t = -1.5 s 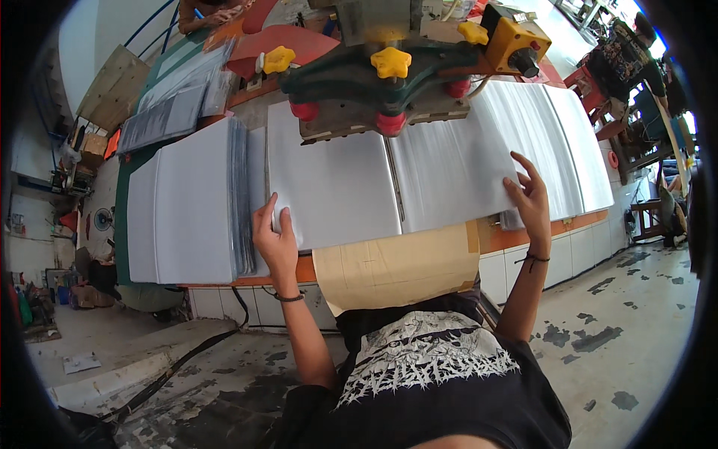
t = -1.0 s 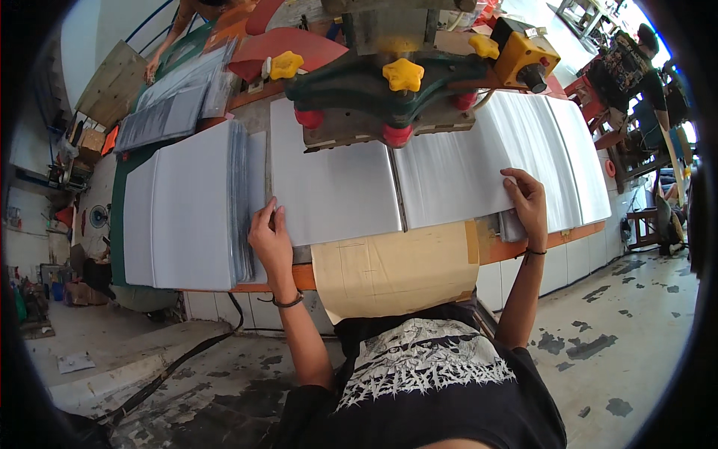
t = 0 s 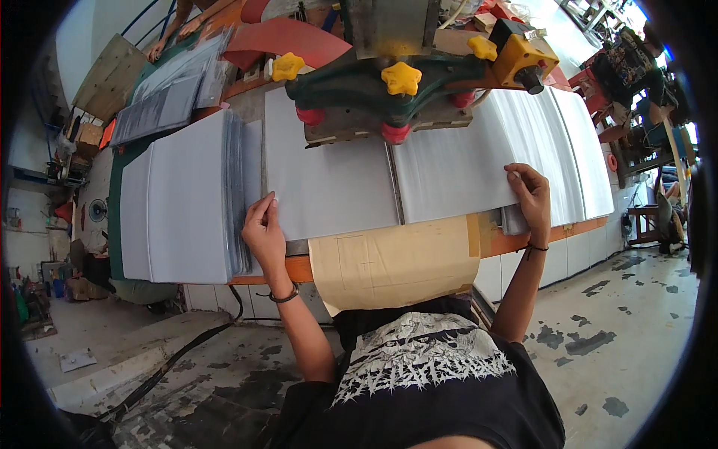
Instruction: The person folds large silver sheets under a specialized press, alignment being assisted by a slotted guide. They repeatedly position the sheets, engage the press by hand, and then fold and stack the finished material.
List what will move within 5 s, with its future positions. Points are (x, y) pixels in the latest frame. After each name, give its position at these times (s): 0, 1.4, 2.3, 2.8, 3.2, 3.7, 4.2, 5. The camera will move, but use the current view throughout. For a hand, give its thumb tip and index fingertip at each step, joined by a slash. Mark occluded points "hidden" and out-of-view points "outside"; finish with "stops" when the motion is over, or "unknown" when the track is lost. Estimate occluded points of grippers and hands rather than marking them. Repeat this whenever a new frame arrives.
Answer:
left hand: (273, 201)/(271, 192) (277, 200)/(274, 191) (277, 201)/(274, 191) (276, 202)/(274, 192) (276, 203)/(275, 193) (277, 201)/(277, 191) (278, 207)/(280, 196) (299, 218)/(296, 209)

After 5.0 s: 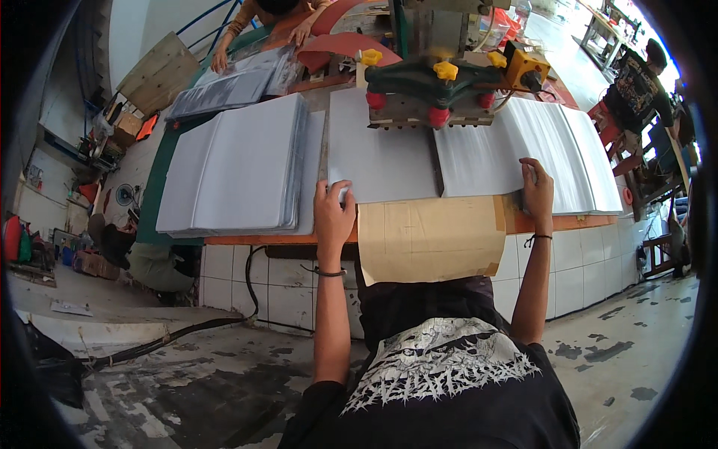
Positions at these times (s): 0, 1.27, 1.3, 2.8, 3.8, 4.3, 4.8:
left hand: (349, 191)/(347, 183) (332, 189)/(327, 184) (332, 190)/(327, 185) (332, 190)/(329, 185) (336, 195)/(333, 190) stops

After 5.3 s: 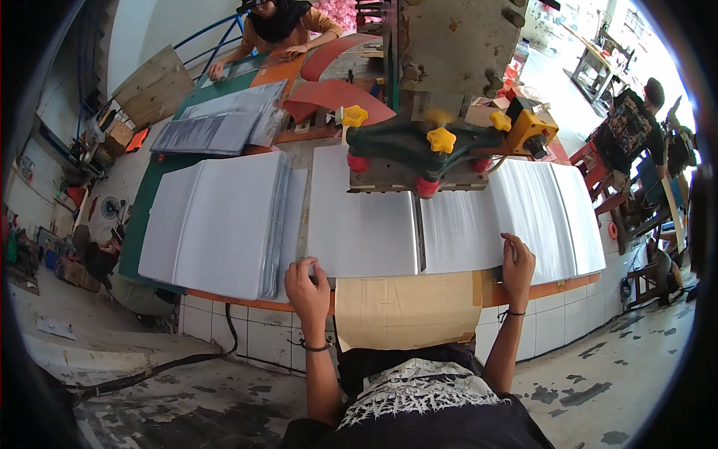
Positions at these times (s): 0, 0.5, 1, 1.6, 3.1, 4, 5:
silver plastic sleeve sheet: (417, 216) (418, 227) (446, 246) (510, 245) (552, 227) (554, 224) (551, 221)
left hand: (317, 265)/(314, 261) (313, 277)/(313, 269) (355, 317)/(348, 293) (439, 330)/(431, 293) (515, 278)/(495, 237) (524, 291)/(513, 244) (519, 306)/(519, 263)
right hand: (507, 242)/(506, 234) (513, 248)/(516, 236) (546, 263)/(542, 257) (604, 252)/(601, 248) (606, 251)/(613, 256) (560, 224)/(567, 218) (566, 255)/(576, 245)

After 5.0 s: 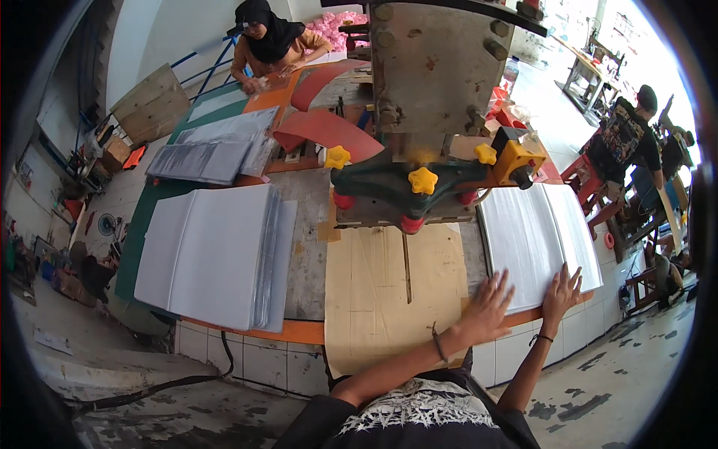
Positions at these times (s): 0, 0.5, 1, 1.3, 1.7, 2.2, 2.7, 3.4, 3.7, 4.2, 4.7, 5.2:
silver plastic sleeve sheet: (195, 253) (195, 253) (199, 248) (196, 250) (194, 249) (198, 248) (199, 255) (218, 282) (229, 293) (205, 258) stops
left hand: (509, 330)/(510, 289) (287, 339)/(268, 302) (239, 308)/(225, 301) (211, 294)/(208, 304) (189, 300)/(196, 299) (172, 290)/(168, 282) (167, 296)/(159, 297) (224, 352)/(215, 343) (244, 359)/(228, 350) (177, 306)/(169, 303) (265, 316)/(245, 277) (225, 283)/(216, 298)
right hand: (559, 276)/(569, 265) (561, 280)/(570, 268) (563, 281)/(568, 272) (563, 280)/(567, 272) (564, 281)/(569, 273) (564, 280)/(569, 272) (565, 280)/(570, 272) (562, 284)/(569, 278) (406, 337)/(402, 324) (272, 278)/(286, 259) (253, 254)/(258, 243) (260, 244)/(265, 260)

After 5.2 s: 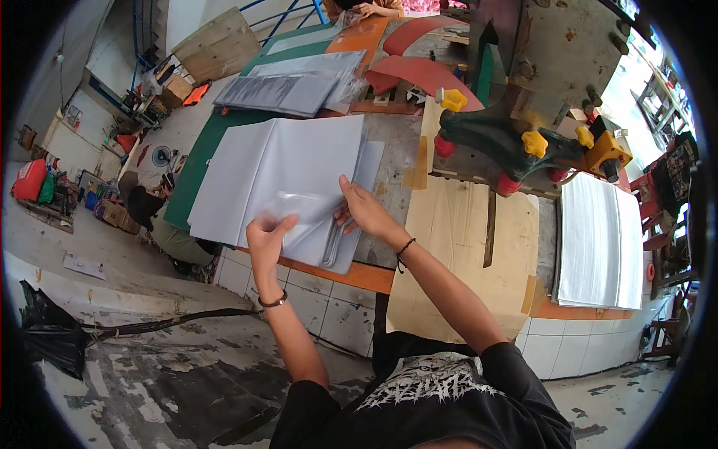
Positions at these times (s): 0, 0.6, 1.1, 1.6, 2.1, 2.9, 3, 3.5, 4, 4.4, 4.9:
left hand: (294, 215)/(280, 231) (269, 215)/(277, 220) (294, 231)/(291, 244) (275, 231)/(292, 238) (236, 247)/(238, 246) (249, 250)/(239, 242) (257, 251)/(239, 244) (280, 245)/(236, 246) (265, 237)/(241, 239) (252, 234)/(244, 227) (242, 244)/(248, 231)
right hand: (340, 180)/(339, 198) (342, 189)/(347, 195) (318, 174)/(326, 188) (328, 177)/(332, 188) (336, 200)/(342, 198) (317, 218)/(320, 198) (316, 219)/(320, 199) (278, 251)/(275, 225) (290, 225)/(281, 219) (284, 229)/(281, 220) (284, 257)/(288, 231)

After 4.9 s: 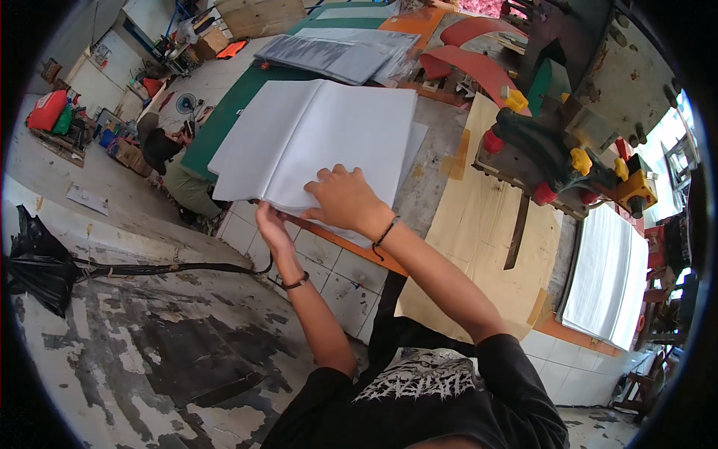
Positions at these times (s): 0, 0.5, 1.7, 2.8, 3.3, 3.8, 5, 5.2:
silver plastic sleeve sheet: (297, 141) (298, 141) (303, 142) (328, 165) (397, 232) (487, 246) (508, 231) (509, 229)
left hand: (263, 198)/(271, 186) (262, 199)/(272, 194) (276, 194)/(279, 198) (249, 204)/(245, 198) (276, 249)/(260, 225) (388, 269)/(359, 216) (399, 212)/(398, 205) (401, 212)/(402, 204)
right hand: (308, 218)/(317, 192) (307, 212)/(319, 192) (301, 175)/(304, 166) (423, 211)/(427, 199) (473, 306)/(482, 290) (556, 302)/(567, 291) (581, 279)/(585, 270) (582, 277)/(587, 267)

